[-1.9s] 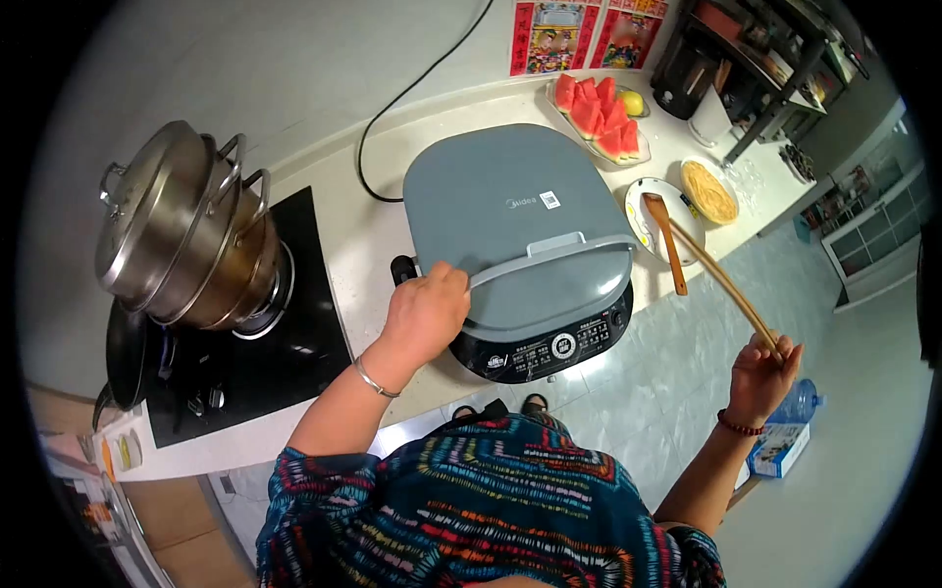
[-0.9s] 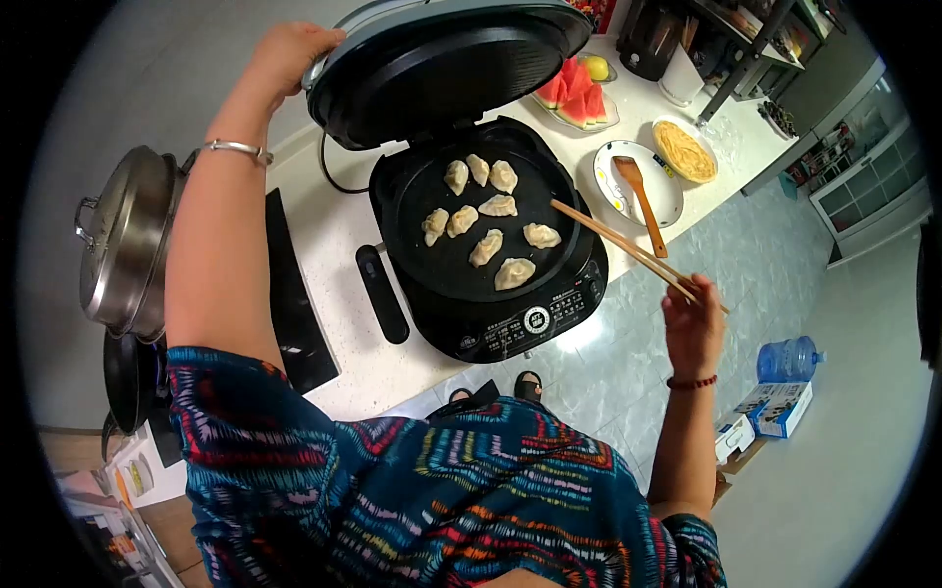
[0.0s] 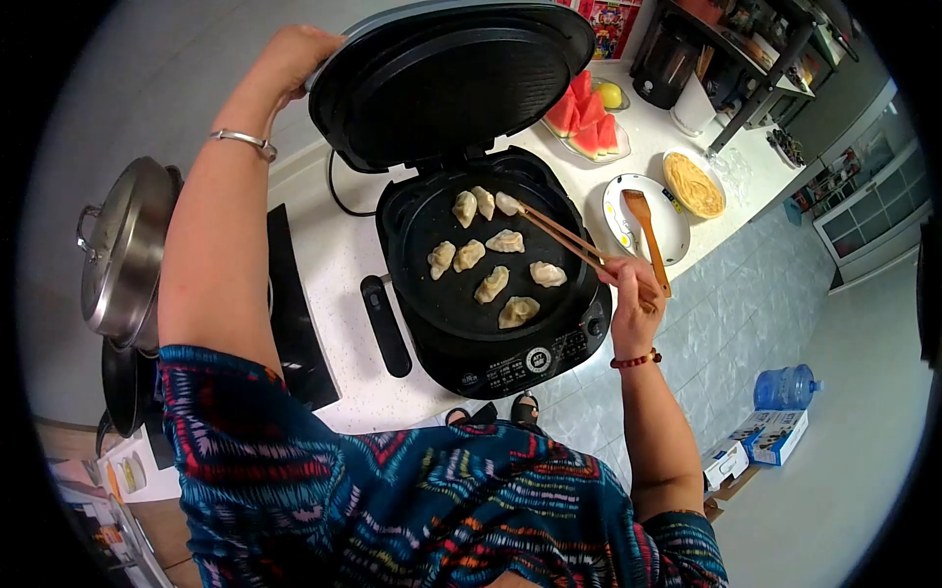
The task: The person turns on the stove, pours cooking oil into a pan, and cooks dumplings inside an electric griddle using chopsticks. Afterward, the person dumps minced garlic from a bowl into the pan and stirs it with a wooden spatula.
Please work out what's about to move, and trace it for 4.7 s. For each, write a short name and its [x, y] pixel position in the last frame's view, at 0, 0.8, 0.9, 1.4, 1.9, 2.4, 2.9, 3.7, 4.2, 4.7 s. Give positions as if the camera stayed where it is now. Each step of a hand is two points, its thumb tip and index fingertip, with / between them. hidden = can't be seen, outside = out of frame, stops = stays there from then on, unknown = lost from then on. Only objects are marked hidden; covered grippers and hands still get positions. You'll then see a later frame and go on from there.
pair of wooden chopsticks: [580, 248] [601, 250] [590, 247] [611, 248] [611, 236] [555, 217] [532, 226] [515, 227] [522, 214] [552, 209]
dumpling: [465, 209] [465, 209] [465, 209] [465, 209] [465, 209] [465, 209] [447, 218] [434, 212] [441, 214] [463, 217]
dumpling: [508, 203] [516, 208] [517, 209] [526, 211] [525, 201] [511, 195] stops
left hand: [351, 40]/[337, 58] [352, 43]/[338, 58] [352, 44]/[338, 58] [352, 45]/[342, 60] [352, 47]/[342, 63] [354, 47]/[345, 64] stops
right hand: [627, 267]/[616, 261] [658, 272]/[640, 273] [640, 267]/[624, 266] [672, 256]/[653, 260] [670, 244]/[651, 243] [618, 217]/[598, 219] [576, 215]/[564, 219] [566, 226]/[553, 230] [591, 195]/[574, 207] [614, 192]/[596, 201]

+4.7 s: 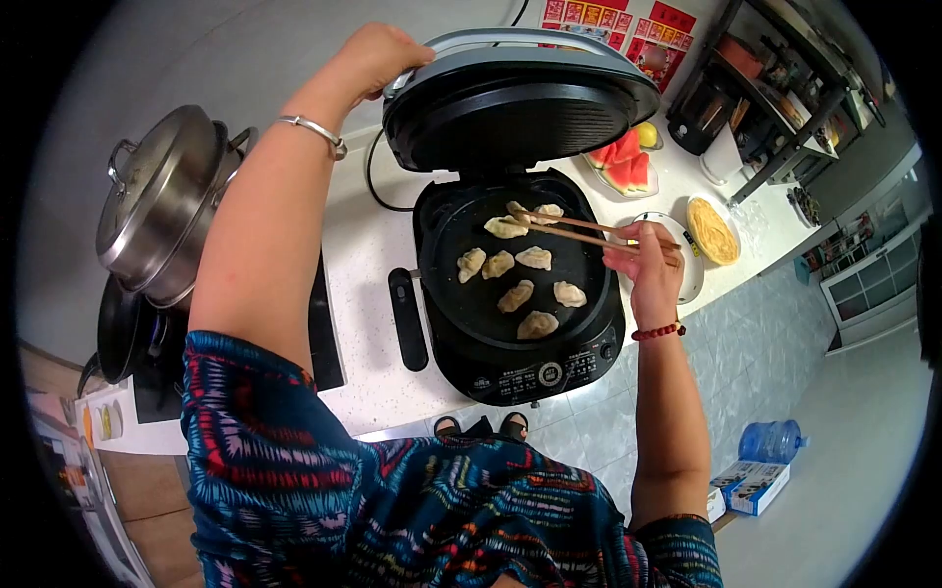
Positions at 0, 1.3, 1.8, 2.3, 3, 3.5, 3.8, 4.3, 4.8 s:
pair of wooden chopsticks: [589, 232] [570, 242] [591, 235] [578, 247] [576, 236] [617, 238] stops
dumpling: [505, 226] [484, 227] [467, 226] stops
dumpling: [518, 212] [518, 212] [516, 218] [519, 211] [502, 218] [504, 226] stops
right hand: [648, 225]/[630, 231] [627, 235]/[609, 238] [644, 235]/[626, 237] [610, 256]/[604, 256] [628, 232]/[610, 234] [675, 246]/[657, 243] [674, 240]/[658, 237] [679, 241]/[664, 241] [671, 241]/[656, 242]

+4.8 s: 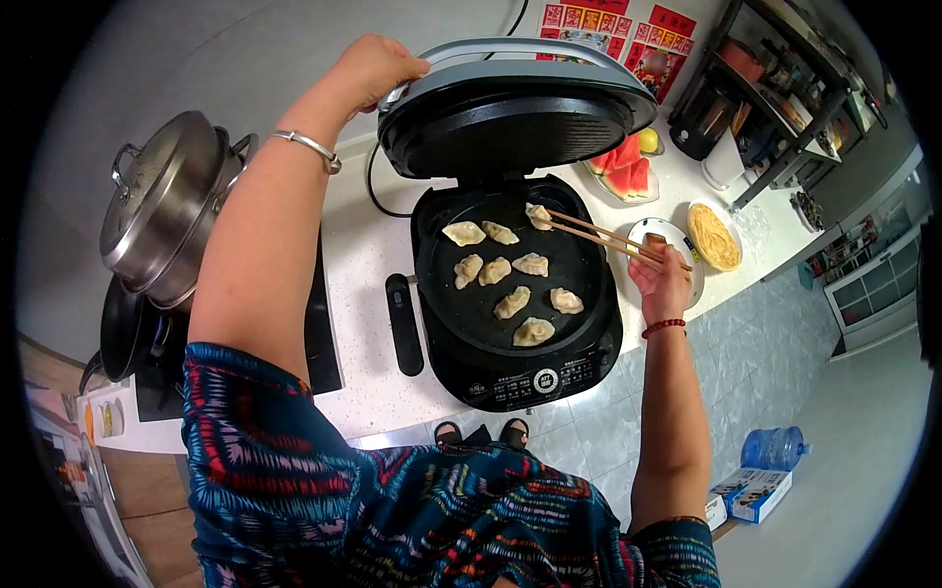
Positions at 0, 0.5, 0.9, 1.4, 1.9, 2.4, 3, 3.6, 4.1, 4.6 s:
pair of wooden chopsticks: [612, 240] [581, 261] [597, 273] [591, 263] [606, 255] [632, 258] [615, 288] [632, 276] [609, 267] [612, 261]
dumpling: [531, 265] [531, 265] [531, 265] [531, 265] [531, 265] [531, 265] [531, 265] [550, 249] [545, 250] [543, 239]
left hand: [428, 68]/[413, 80] [426, 66]/[410, 80] [423, 67]/[410, 78] [429, 66]/[414, 75] [426, 66]/[414, 77] [428, 58]/[416, 70] [418, 49]/[406, 66] [417, 60]/[399, 73] [415, 51]/[410, 61] [403, 49]/[399, 66]
right hand: [669, 247]/[654, 248] [606, 285]/[604, 284] [630, 295]/[624, 292] [641, 277]/[625, 275] [668, 271]/[653, 272] [685, 268]/[671, 266] [687, 290]/[667, 292] [697, 285]/[678, 289] [662, 271]/[643, 272] [668, 263]/[652, 261]

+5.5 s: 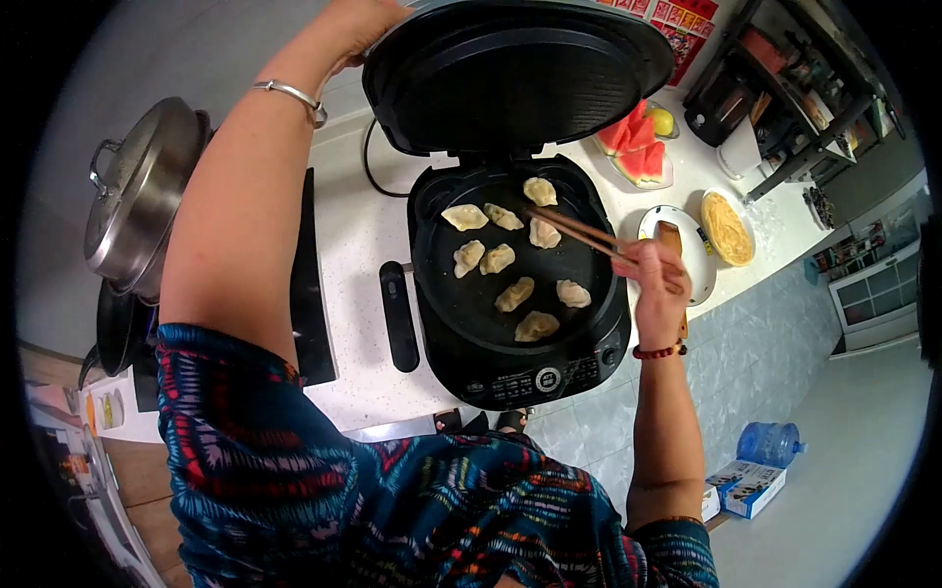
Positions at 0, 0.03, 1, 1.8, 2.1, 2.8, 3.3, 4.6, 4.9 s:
pair of wooden chopsticks: [599, 240] [605, 240] [558, 212] [581, 203] [619, 233] [660, 310] [653, 273] [561, 255] [609, 247]
dumpling: [540, 191] [540, 191] [540, 191] [540, 191] [591, 233] [592, 243] stops
dumpling: [545, 232] [545, 232] [509, 213] [526, 189] [558, 224] [546, 263] stops
dumpling: [573, 294] [573, 294] [573, 294] [573, 294] [573, 294] [576, 285] [572, 246] [522, 200] [532, 227]
left hand: [380, 46]/[371, 47] [378, 46]/[369, 46] [402, 17]/[398, 28] [411, 20]/[404, 33] [403, 27]/[389, 49] [402, 26]/[395, 42] [380, 45]/[369, 48] [415, 19]/[403, 34] [415, 19]/[405, 37]
right hand: [652, 246]/[635, 247] [660, 246]/[643, 246] [574, 213]/[574, 213] [605, 188]/[599, 198] [655, 213]/[645, 214] [716, 303]/[700, 305] [702, 268]/[686, 268] [586, 290]/[581, 286] [662, 266]/[650, 266]

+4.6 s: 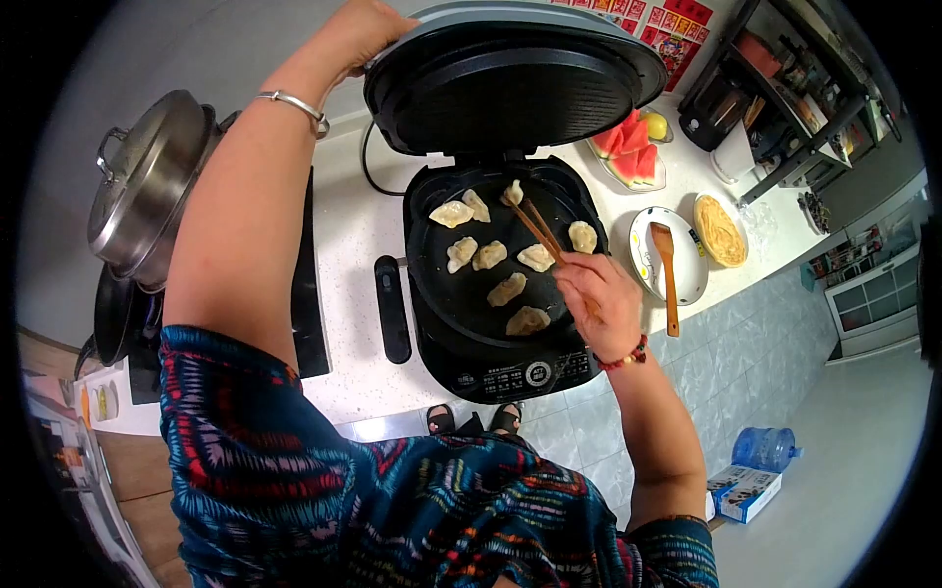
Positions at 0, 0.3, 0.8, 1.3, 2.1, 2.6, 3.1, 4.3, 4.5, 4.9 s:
pair of wooden chopsticks: [549, 247] [596, 239] [598, 225] [606, 225] [597, 267] [597, 243] [614, 240] [558, 248] [553, 245] [572, 243]
dumpling: [461, 254] [461, 254] [461, 254] [461, 254] [461, 254] [461, 254] [461, 254] [461, 254] [459, 251] [438, 251]
dumpling: [489, 254] [489, 254] [489, 254] [489, 254] [489, 254] [504, 231] [534, 216] [541, 206] stops
dumpling: [512, 194] [521, 220] [515, 200] [520, 202] [511, 194] stops
left hand: [414, 22]/[402, 36] [414, 22]/[405, 39] [420, 24]/[404, 38] [416, 25]/[403, 39] [411, 42]/[388, 59] [412, 30]/[391, 50] [418, 31]/[394, 49] [412, 38]/[390, 56] [412, 37]/[388, 55] [415, 28]/[393, 50]
right hand: [574, 282]/[569, 276] [648, 257]/[637, 258] [648, 221]/[632, 225] [670, 228]/[655, 230] [670, 258]/[650, 258] [669, 239]/[649, 243] [673, 234]/[659, 230] [624, 227]/[605, 233] [620, 219]/[603, 226] [640, 223]/[625, 233]

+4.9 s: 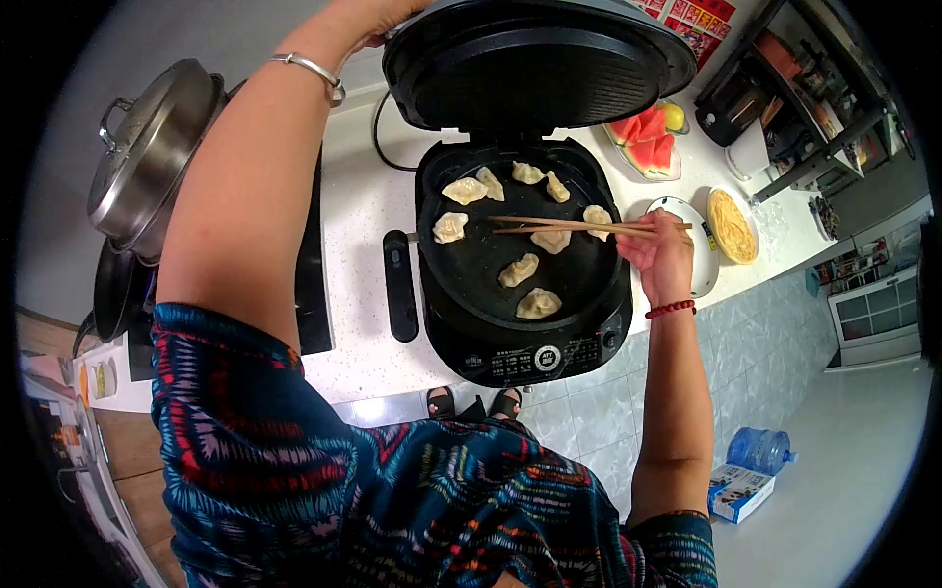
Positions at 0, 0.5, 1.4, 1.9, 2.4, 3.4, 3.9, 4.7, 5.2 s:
grey griddle lid: [536, 54] [538, 55] [536, 55] [538, 66] [539, 62] [534, 83] [534, 76] [536, 71] [540, 70]
pair of wooden chopsticks: [589, 226] [545, 228] [560, 315] [625, 298] [613, 267] [645, 307] [617, 289] [602, 309] [600, 321]
dumpling: [450, 228] [449, 227] [479, 241] stops
dumpling: [518, 270] [518, 270] [518, 270] [518, 270] [513, 255] [519, 220] stops
dumpling: [539, 304] [539, 304] [539, 304] [539, 304] [539, 304] [538, 303] [524, 256] [500, 265] [494, 280]
right hand: [659, 210]/[643, 220] [611, 208]/[591, 215] [601, 365]/[600, 361] [703, 299]/[680, 299] [687, 265]/[667, 271] [727, 295]/[708, 298] [692, 298]/[666, 299] [673, 324]/[658, 322] [671, 330]/[651, 332]

